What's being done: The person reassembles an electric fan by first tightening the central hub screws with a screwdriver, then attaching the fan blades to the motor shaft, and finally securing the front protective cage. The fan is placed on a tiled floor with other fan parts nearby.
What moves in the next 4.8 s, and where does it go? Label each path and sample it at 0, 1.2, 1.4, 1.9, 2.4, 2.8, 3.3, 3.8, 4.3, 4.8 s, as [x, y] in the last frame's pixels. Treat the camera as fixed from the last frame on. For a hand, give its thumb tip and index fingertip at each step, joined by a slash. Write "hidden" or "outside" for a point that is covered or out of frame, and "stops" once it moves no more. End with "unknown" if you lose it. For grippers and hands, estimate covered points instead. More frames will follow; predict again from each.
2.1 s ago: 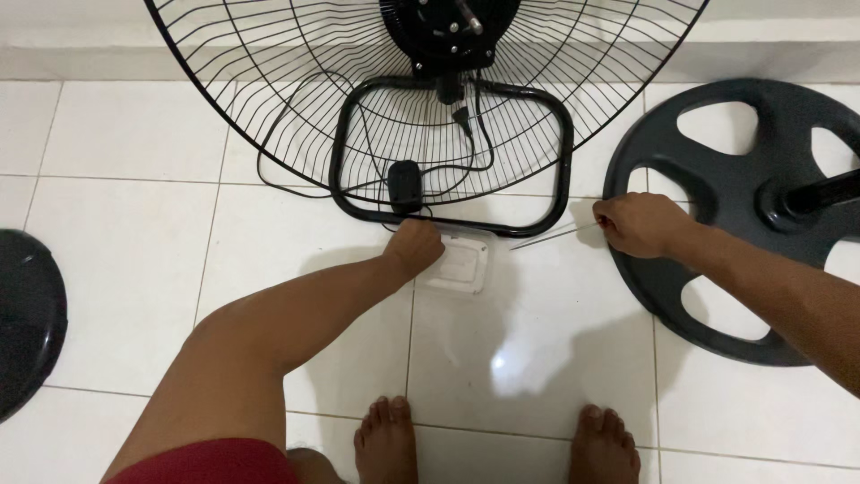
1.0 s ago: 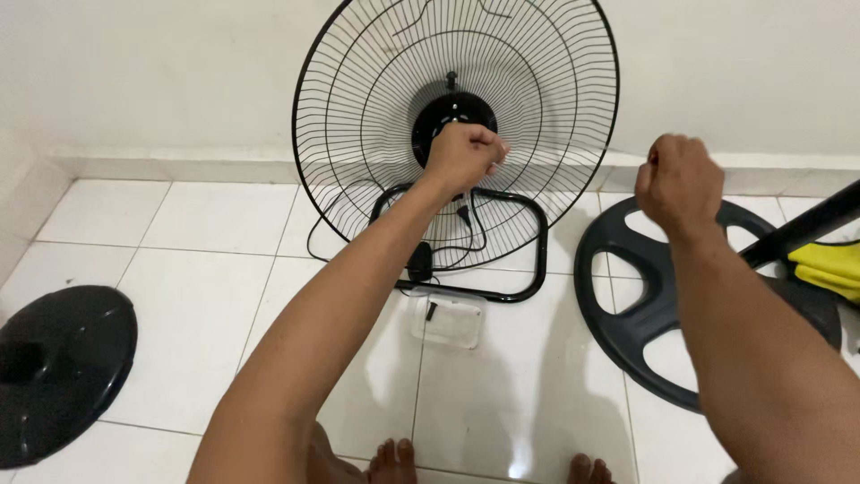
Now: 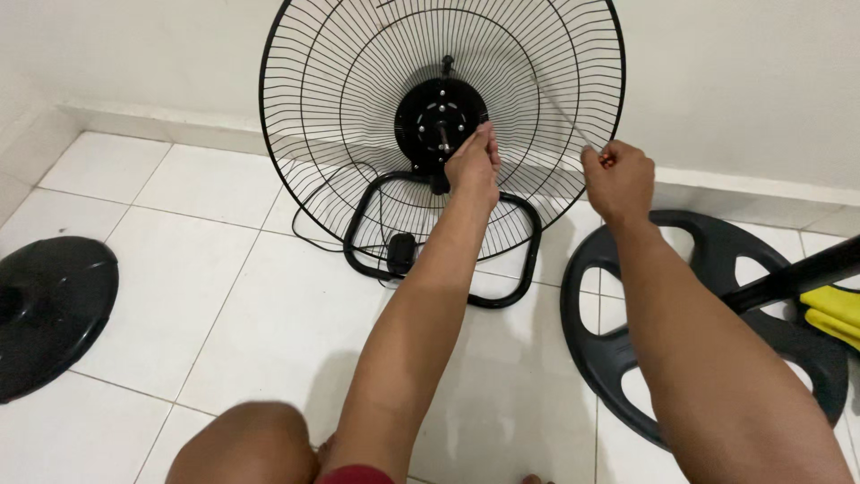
orange-handled screwdriver: [580, 134] [506, 113] [483, 122] [485, 110] [477, 107] [480, 105] [487, 96] [484, 103] [503, 93] [503, 92]
small silver screw: hidden [497, 143] [478, 143] [468, 131] [468, 128] [472, 125] stops
left hand: [485, 127]/[491, 124] [494, 141]/[502, 148] [476, 145]/[485, 145] [457, 145]/[469, 138] [441, 129]/[455, 130] [444, 132]/[455, 133] [445, 129]/[456, 132] [440, 135]/[459, 133] [472, 127]/[474, 132] [472, 127]/[476, 132]
right hand: [587, 152]/[597, 173] [491, 144]/[495, 136] [481, 144]/[483, 138] [468, 135]/[474, 131] [473, 127]/[475, 124] [478, 125]/[482, 123] [480, 123]/[485, 121] [476, 121]/[484, 123] [477, 124]/[493, 129] [476, 124]/[490, 130]

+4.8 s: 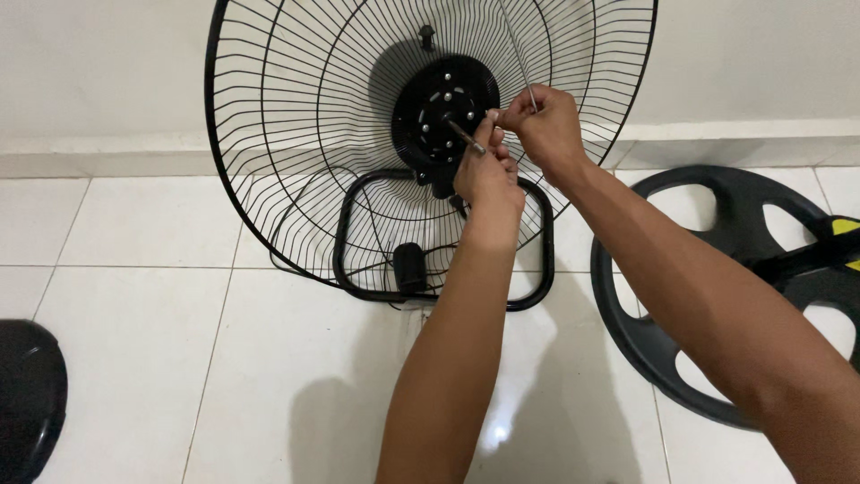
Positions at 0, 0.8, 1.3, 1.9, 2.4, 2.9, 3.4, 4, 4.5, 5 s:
orange-handled screwdriver: [524, 71] [526, 75] [521, 75] [542, 84] [580, 138] [568, 141] [564, 142] [566, 142] [560, 145] [558, 146]
left hand: [488, 117]/[490, 121] [497, 124]/[494, 114] [484, 116]/[494, 123] [487, 105]/[482, 121] [484, 103]/[484, 107] stops
right hand: [494, 114]/[512, 119] [495, 110]/[504, 117] [494, 109]/[493, 116] [561, 119]/[565, 110] [601, 156]/[592, 135] [586, 156]/[580, 145] [581, 155]/[575, 148] [583, 154]/[576, 153] [575, 159]/[576, 160] [568, 170]/[578, 149]

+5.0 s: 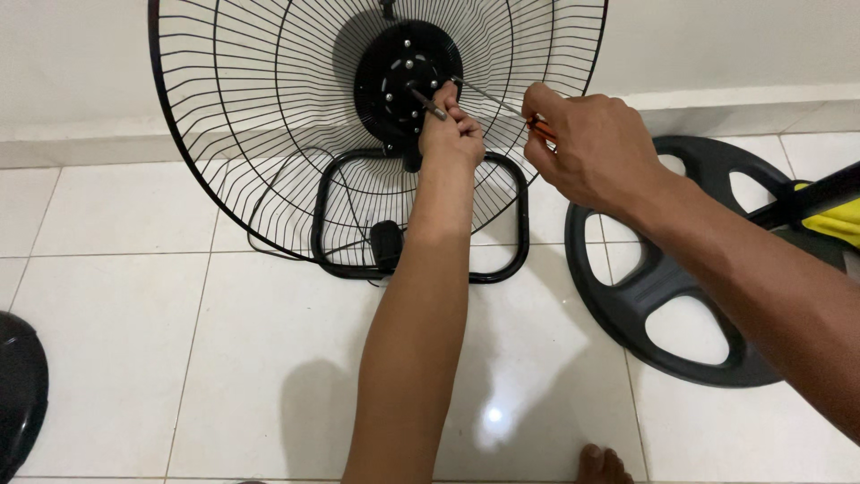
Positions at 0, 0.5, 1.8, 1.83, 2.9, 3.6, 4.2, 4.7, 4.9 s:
orange-handled screwdriver: [519, 114] [522, 118] [514, 119] [513, 119] [524, 98] [531, 97] [522, 107] [512, 119] [509, 123]
right hand: [530, 139]/[538, 116] [533, 142]/[544, 125] [527, 144]/[535, 124] [528, 142]/[535, 122] [529, 109]/[546, 111] [537, 103]/[573, 126] [536, 118]/[545, 109] [526, 139]/[527, 133] [522, 144]/[525, 137]

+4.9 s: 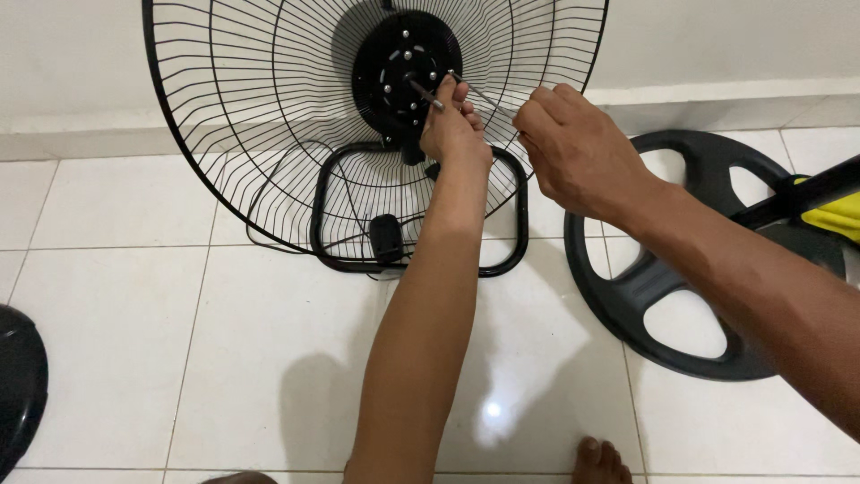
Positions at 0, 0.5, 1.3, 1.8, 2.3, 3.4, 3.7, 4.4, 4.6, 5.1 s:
orange-handled screwdriver: [509, 117] [506, 114] [502, 119] [553, 128] [467, 245] [524, 160] [534, 107] [524, 78] [521, 82] [525, 70]
left hand: [450, 74]/[453, 82] [447, 77]/[449, 80] [448, 82]/[456, 87] [456, 142]/[456, 150] [377, 287]/[377, 285] [439, 236]/[432, 239] [476, 152]/[479, 153] [495, 106]/[496, 123] [497, 114]/[506, 120] [485, 128]/[488, 131]
right hand: [523, 139]/[526, 131] [513, 138]/[522, 128] [533, 140]/[514, 139] [573, 143]/[566, 124] [495, 252]/[499, 245] [532, 167]/[539, 164] [523, 145]/[532, 138] [496, 123]/[506, 122] [504, 120]/[508, 114] [532, 111]/[536, 94]

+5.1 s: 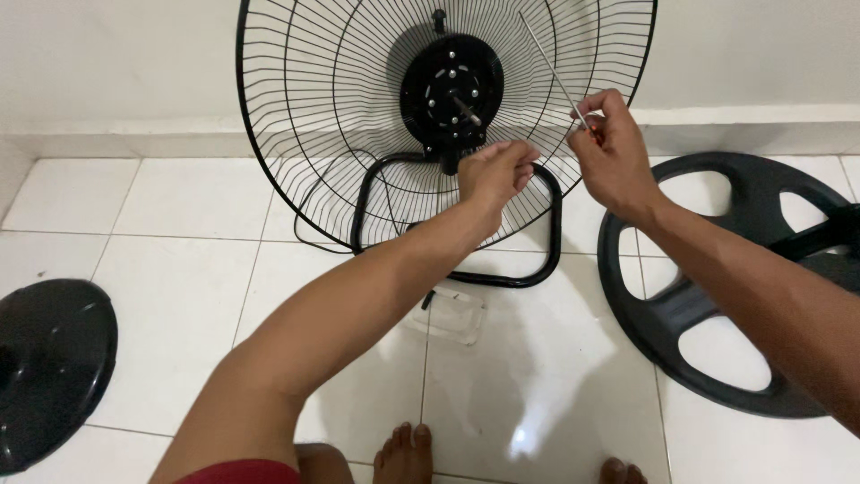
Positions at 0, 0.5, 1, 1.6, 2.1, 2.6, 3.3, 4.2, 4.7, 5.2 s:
orange-handled screwdriver: [567, 93] [603, 131] [567, 140] [547, 145] [548, 139] [547, 138] [543, 133] [544, 124] stops
left hand: [527, 144]/[530, 147] [497, 111]/[511, 108] [493, 96]/[508, 96] [480, 102]/[493, 97] [482, 92]/[496, 90] [486, 90]/[499, 94] [489, 89]/[500, 86] [487, 88]/[497, 86] stops
right hand: [572, 130]/[576, 115] [627, 149]/[625, 137] [586, 155]/[581, 140] [570, 161]/[565, 151] [568, 156]/[563, 145] [564, 150]/[558, 145] [558, 142]/[554, 141] [558, 132]/[557, 131] stops

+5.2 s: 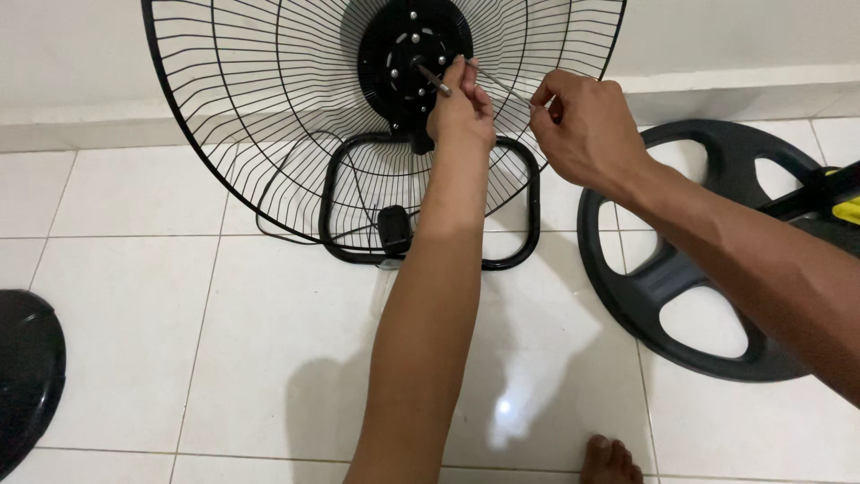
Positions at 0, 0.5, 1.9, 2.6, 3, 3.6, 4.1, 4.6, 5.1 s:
orange-handled screwdriver: [523, 100] [516, 98] [526, 95] [529, 84] [537, 82] [532, 90] [527, 93] [523, 96] [521, 81]
left hand: [460, 55]/[465, 64] [456, 57]/[464, 65] [464, 59]/[473, 54] [471, 54]/[480, 44] [476, 59]/[483, 46] [473, 59]/[477, 47] [471, 58]/[477, 47] [467, 59]/[470, 45] [462, 55]/[467, 43]
right hand: [539, 107]/[542, 106] [533, 111]/[532, 105] [541, 105]/[548, 107] [550, 66]/[534, 101] [538, 95]/[546, 83] [545, 99]/[556, 88] [534, 107]/[547, 100] [527, 113]/[536, 98] [532, 75]/[516, 93]

